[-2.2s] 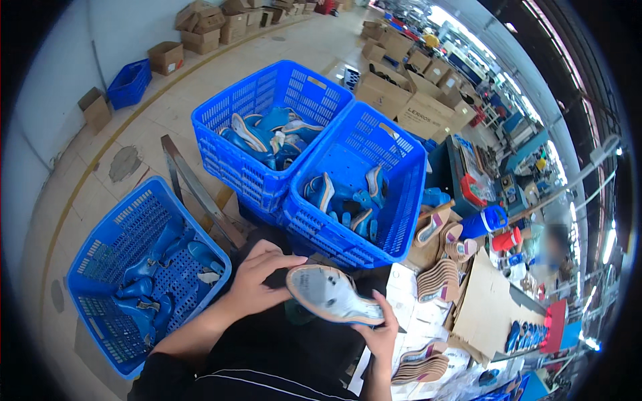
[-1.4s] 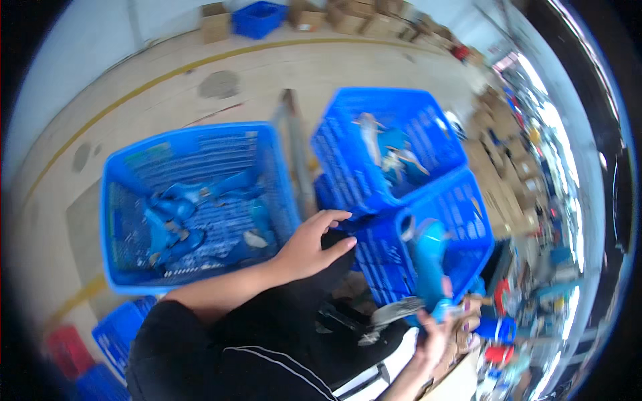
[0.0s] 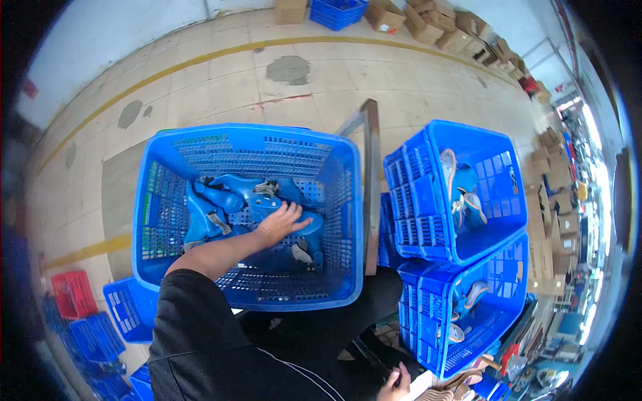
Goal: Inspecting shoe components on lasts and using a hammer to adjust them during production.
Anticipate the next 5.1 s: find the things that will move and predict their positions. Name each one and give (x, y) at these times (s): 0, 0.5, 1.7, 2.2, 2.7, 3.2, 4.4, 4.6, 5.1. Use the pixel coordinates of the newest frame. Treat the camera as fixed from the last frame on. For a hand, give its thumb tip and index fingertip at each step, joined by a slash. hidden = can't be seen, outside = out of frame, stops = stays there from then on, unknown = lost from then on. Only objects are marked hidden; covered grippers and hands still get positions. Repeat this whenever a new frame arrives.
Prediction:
blue shoe last with strap: (284, 213) (275, 214) (429, 358) (411, 387) (399, 388) (392, 384) (405, 367) (400, 361) (400, 358)
left hand: (290, 223)/(309, 216) (281, 225)/(304, 218) (427, 379)/(444, 334) (421, 378)/(426, 361) (384, 371)/(426, 357) (377, 342)/(405, 345) (416, 356)/(423, 341) (415, 339)/(424, 326) (396, 348)/(422, 333)
right hand: (400, 370)/(403, 363) (406, 366)/(405, 361) outside/(405, 390) outside outside outside (415, 395)/(412, 387) (420, 394)/outside outside

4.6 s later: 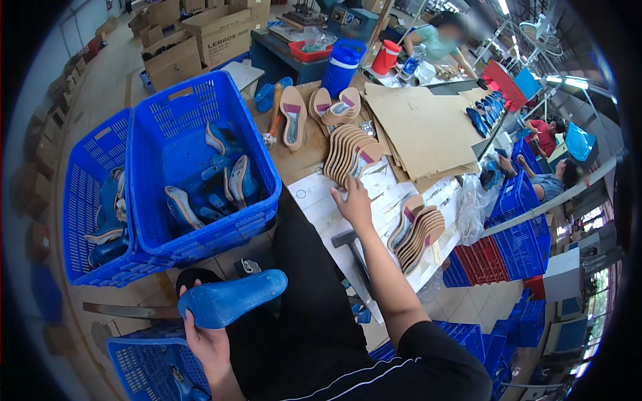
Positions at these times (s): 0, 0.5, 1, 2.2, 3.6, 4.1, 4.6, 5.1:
blue shoe last with strap: (231, 298) (227, 298) (225, 289) (222, 309) (231, 302) stops
tan and grey insole: (404, 221) (404, 221) (407, 209) (222, 309) (241, 308) stops
left hand: (183, 313)/(183, 287) (207, 317)/(183, 296) (203, 309)/(185, 291) (189, 318)/(179, 296) (230, 337)/(217, 316) (227, 339)/(217, 319) (230, 342)/(223, 318) (231, 344)/(227, 317)
right hand: (330, 191)/(345, 175) (372, 214)/(388, 200) (396, 231)/(401, 210) (269, 312)/(241, 275) (275, 303)/(257, 273) (282, 275)/(260, 268) (286, 269)/(266, 266) (289, 271)/(269, 266)

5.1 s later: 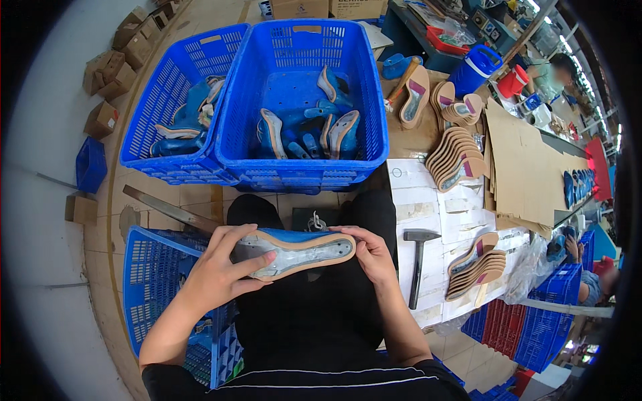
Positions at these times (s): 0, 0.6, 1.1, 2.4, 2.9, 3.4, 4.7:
right hand: (359, 241)/(340, 227) (347, 268)/(342, 226) (337, 269)/(337, 231) (360, 240)/(338, 227) (353, 246)/(338, 228) (351, 260)/(338, 229) (341, 263)/(337, 229)

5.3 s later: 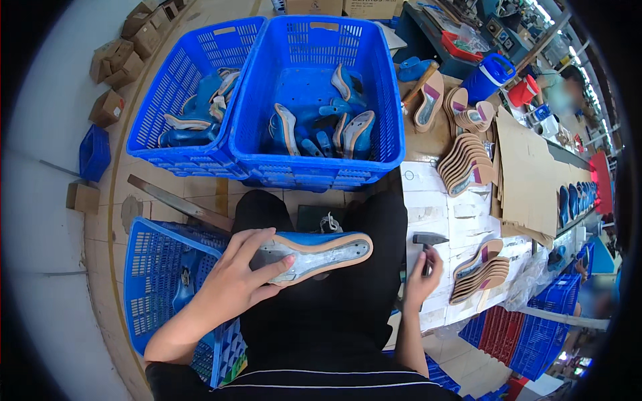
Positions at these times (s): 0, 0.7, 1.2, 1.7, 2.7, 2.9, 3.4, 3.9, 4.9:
blue shoe last with strap: (308, 250) (319, 249) (322, 248) (323, 247) (322, 240) (325, 244) (320, 250) (289, 217) (321, 107)
tan and grey insole: (311, 258) (319, 258) (321, 257) (322, 255) (323, 248) (327, 254) (326, 259) (246, 161) hidden
black hammer: (427, 259) (426, 273) (399, 283) (389, 278) (426, 267) (438, 254) (426, 251) stops
left hand: (276, 289)/(293, 263) (282, 287)/(295, 262) (282, 286)/(294, 262) (282, 280)/(293, 260) (281, 253)/(294, 242) (280, 261)/(299, 252) (277, 278)/(297, 263) (207, 201)/(206, 197) (199, 257)/(193, 252)
right hand: (419, 253)/(428, 247) (420, 276)/(414, 278) (390, 293)/(390, 298) (403, 306)/(399, 319) (420, 262)/(418, 275) (431, 256)/(445, 250) (347, 266)/(345, 236) (332, 227)/(314, 235) (337, 109)/(338, 101)

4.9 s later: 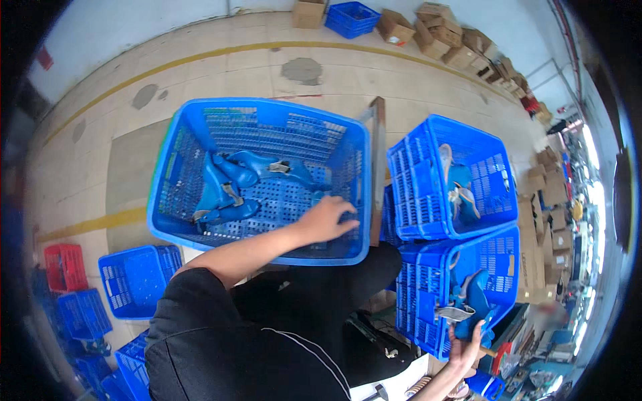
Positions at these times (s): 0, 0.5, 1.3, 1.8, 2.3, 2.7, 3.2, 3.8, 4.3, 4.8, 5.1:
blue shoe last with strap: (472, 304) (465, 295) (454, 280) stops
blue shoe last with strap: (231, 212) (226, 208) (301, 190) (365, 169) (295, 185) (292, 219) (287, 214) (279, 212) (278, 207) (285, 208) (285, 208)
left hand: (353, 226)/(351, 213) (217, 227)/(218, 218) (286, 209)/(276, 198) (340, 197)/(318, 190) (295, 208)/(281, 199) (291, 234)/(277, 222) (270, 229)/(287, 208) (263, 228)/(272, 204) (267, 231)/(277, 211) (267, 179)/(264, 164) (252, 164)/(253, 152)
right hand: (480, 324)/(479, 316) (426, 335)/(423, 335) (402, 344)/(391, 348) stops

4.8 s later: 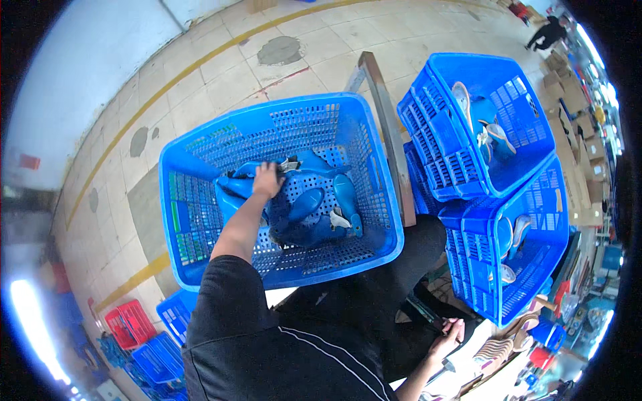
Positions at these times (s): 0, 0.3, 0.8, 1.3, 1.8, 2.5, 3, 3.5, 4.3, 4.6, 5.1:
blue shoe last with strap: (263, 169) (260, 168) (276, 190) (281, 187) (282, 202) (325, 212) (325, 205) stops
blue shoe last with strap: (237, 186) (237, 186) (237, 186) (237, 186) hidden hidden (258, 197) (264, 187) (300, 180) stops
blue shoe last with strap: (228, 206) (228, 206) (228, 206) (228, 206) (228, 206) (228, 206) (228, 206) (228, 206) (247, 226) (244, 218) (294, 209)
left hand: (277, 180)/(268, 166) (256, 171)/(252, 158) (263, 183)/(268, 177) (262, 186)/(268, 176) (264, 187)/(277, 185) (311, 184)/(317, 181) (250, 212)/(254, 188) (254, 183)/(255, 165) (225, 233)/(230, 215) (216, 210)/(221, 202) (259, 194)/(266, 180)

